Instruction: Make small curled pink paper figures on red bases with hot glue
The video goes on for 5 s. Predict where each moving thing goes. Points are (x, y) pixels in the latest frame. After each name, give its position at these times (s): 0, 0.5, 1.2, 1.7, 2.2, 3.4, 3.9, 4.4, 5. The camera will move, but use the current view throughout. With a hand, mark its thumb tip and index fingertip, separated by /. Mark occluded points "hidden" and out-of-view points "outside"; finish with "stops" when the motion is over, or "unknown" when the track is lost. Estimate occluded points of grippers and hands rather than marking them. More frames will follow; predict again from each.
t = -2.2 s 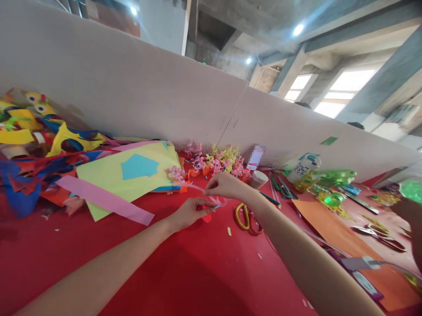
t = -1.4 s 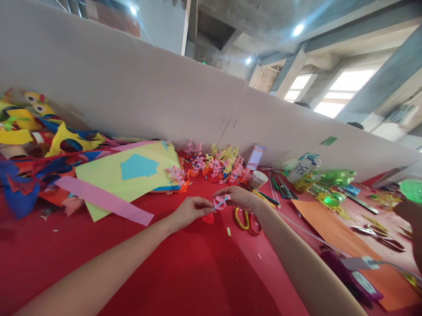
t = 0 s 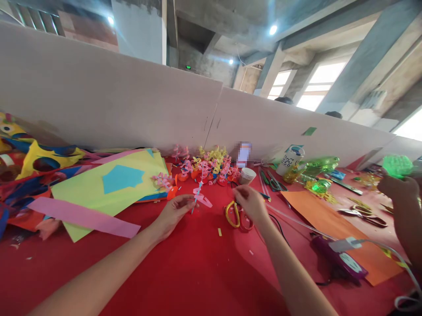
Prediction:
curled pink paper strip on a light blue stick: (199, 195) (194, 192) (188, 187) (192, 188) (191, 189) (191, 189) (194, 191) (203, 194) (204, 198)
yellow hot glue gun: (256, 197) (258, 194) (221, 200) (214, 200) (214, 200) (219, 200) (241, 190) (232, 192) (237, 190)
left hand: (196, 204)/(195, 198) (192, 199)/(190, 195) (188, 194)/(186, 190) (191, 197)/(189, 192) (190, 197)/(189, 192) (189, 196)/(187, 191) (193, 198)/(191, 193) (198, 203)/(196, 188) (202, 206)/(199, 192)
right hand: (234, 191)/(233, 194) (256, 197)/(260, 205) (214, 209)/(212, 208) (210, 207)/(208, 205) (211, 207)/(209, 206) (214, 208)/(214, 211) (236, 196)/(228, 203) (227, 196)/(225, 205) (228, 195)/(227, 199)

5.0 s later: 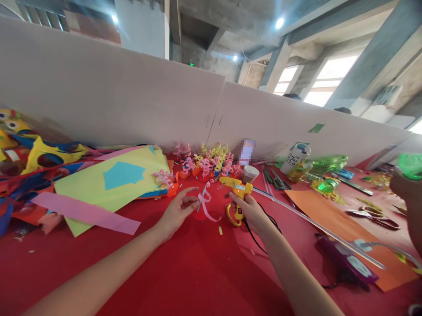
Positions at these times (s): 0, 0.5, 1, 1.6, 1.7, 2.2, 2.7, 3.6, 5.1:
yellow hot glue gun: (238, 188) (230, 190) (229, 191) (228, 192) (228, 192) (230, 191) (239, 194) (226, 203) (228, 202)
left hand: (202, 204)/(199, 190) (204, 209)/(202, 193) (202, 209)/(202, 195) (204, 212)/(205, 197) (204, 212)/(205, 196) (205, 211)/(205, 203) (202, 207)/(202, 197) (203, 208)/(202, 200) (203, 208)/(202, 201)
right hand: (229, 193)/(228, 196) (216, 203)/(217, 198) (216, 202)/(215, 199) (213, 203)/(215, 203) (213, 203)/(215, 203) (215, 200)/(216, 201) (231, 202)/(230, 205) (222, 211)/(219, 211) (225, 210)/(222, 211)

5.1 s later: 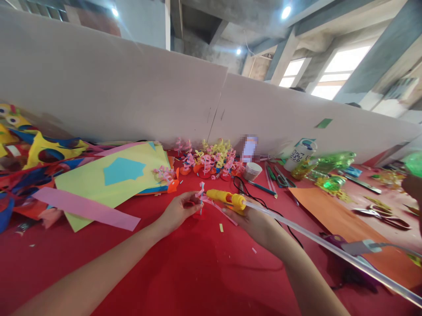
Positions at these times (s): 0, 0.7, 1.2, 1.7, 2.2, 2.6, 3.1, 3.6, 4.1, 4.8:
curled pink paper strip on a light blue stick: (202, 195) (200, 195) (201, 194) (203, 195) (206, 201) (207, 201) (208, 202) (210, 203) (210, 202) (208, 199)
yellow hot glue gun: (228, 199) (246, 189) (272, 192) (266, 199) (271, 202) stops
left hand: (203, 205)/(202, 198) (201, 203)/(202, 195) (201, 204)/(204, 194) (202, 205)/(205, 195) (205, 210)/(208, 203) (205, 212)/(209, 204) (206, 213)/(210, 212) (207, 214)/(209, 202) (206, 213)/(206, 202) (206, 210)/(206, 195)
right hand: (225, 208)/(222, 208) (239, 196)/(239, 202) (269, 187)/(265, 196) (263, 189)/(269, 202) (211, 202)/(210, 201) (209, 204)/(210, 203) (209, 204)/(208, 203) (210, 203)/(208, 204) (210, 204)/(209, 205) (217, 196)/(213, 196)

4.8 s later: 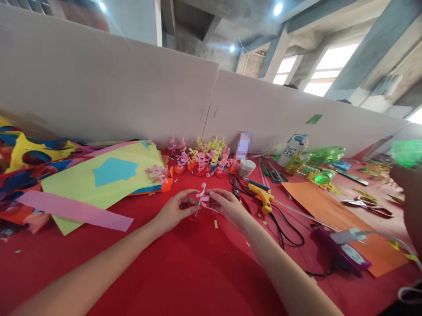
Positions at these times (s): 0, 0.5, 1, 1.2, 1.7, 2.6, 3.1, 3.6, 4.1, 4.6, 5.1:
curled pink paper strip on a light blue stick: (202, 197) (202, 196) (200, 193) (196, 190) (195, 191) (195, 191) (195, 190) (195, 190) (195, 189) (197, 190) (198, 193)
yellow hot glue gun: (262, 197) (260, 197) (263, 178) (243, 179) (224, 190) (221, 192) (220, 191) (221, 192) (226, 188) (265, 191) (263, 197)
left hand: (200, 208)/(200, 193) (199, 208)/(199, 196) (195, 203)/(196, 191) (194, 199)/(194, 189) (195, 200)/(194, 190) (196, 201)/(195, 190) (197, 201)/(196, 190) (196, 200)/(194, 189) (195, 200)/(194, 189) (195, 202)/(196, 190) (197, 204)/(198, 193)
right hand: (210, 194)/(206, 194) (258, 187)/(264, 195) (254, 183)/(255, 190) (236, 186)/(235, 190) (218, 199)/(213, 197) (216, 201)/(215, 203) (216, 201)/(214, 197) (216, 201)/(215, 197) (220, 198)/(220, 202) (261, 186)/(259, 199) (221, 185)/(218, 191)

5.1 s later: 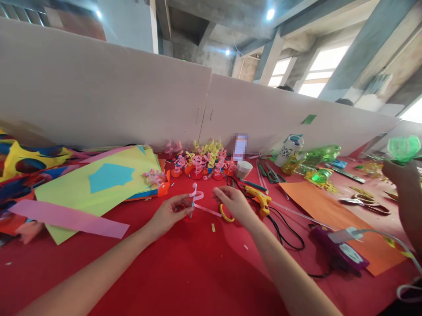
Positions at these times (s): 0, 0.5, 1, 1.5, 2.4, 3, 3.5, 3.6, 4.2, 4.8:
curled pink paper strip on a light blue stick: (195, 197) (197, 200) (198, 202) (197, 202) (198, 202) (195, 198) (190, 194) (191, 194) (196, 200) (211, 223)
left hand: (193, 209)/(195, 197) (195, 212)/(198, 200) (195, 214)/(194, 202) (195, 215)/(192, 203) (196, 214)/(193, 213) (195, 210)/(194, 208) (190, 202)/(190, 200) (190, 202)/(189, 199) (192, 208)/(192, 206) (200, 220)/(204, 223)
right hand: (217, 188)/(215, 194) (202, 197)/(199, 198) (203, 200)/(199, 204) (203, 201)/(199, 205) (200, 202)/(197, 203) (204, 193)/(198, 201) (207, 209)/(210, 203) (207, 216)/(203, 209) (193, 225)/(187, 222) (206, 207)/(207, 209)

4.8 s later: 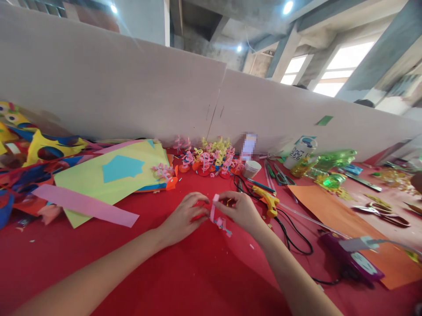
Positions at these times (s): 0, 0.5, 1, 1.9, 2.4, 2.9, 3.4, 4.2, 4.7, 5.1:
curled pink paper strip on a light blue stick: (218, 219) (218, 210) (209, 197) (207, 195) (207, 196) (206, 194) (201, 189) (203, 196) (203, 209) (210, 216)
left hand: (207, 215)/(211, 218) (208, 212)/(209, 212) (203, 205)/(205, 204) (205, 207)/(206, 203) (204, 207)/(204, 201) (203, 204)/(202, 201) (199, 199)/(198, 196) (202, 207)/(199, 194) (207, 222)/(210, 203) (216, 232)/(218, 218)
right hand: (214, 202)/(214, 204) (213, 201)/(212, 199) (211, 201)/(210, 202) (207, 204)/(204, 203) (207, 202)/(221, 200) (207, 201)/(216, 201) (216, 207)/(208, 205) (208, 214)/(204, 215) (200, 218)/(199, 221) (212, 220)/(209, 223)

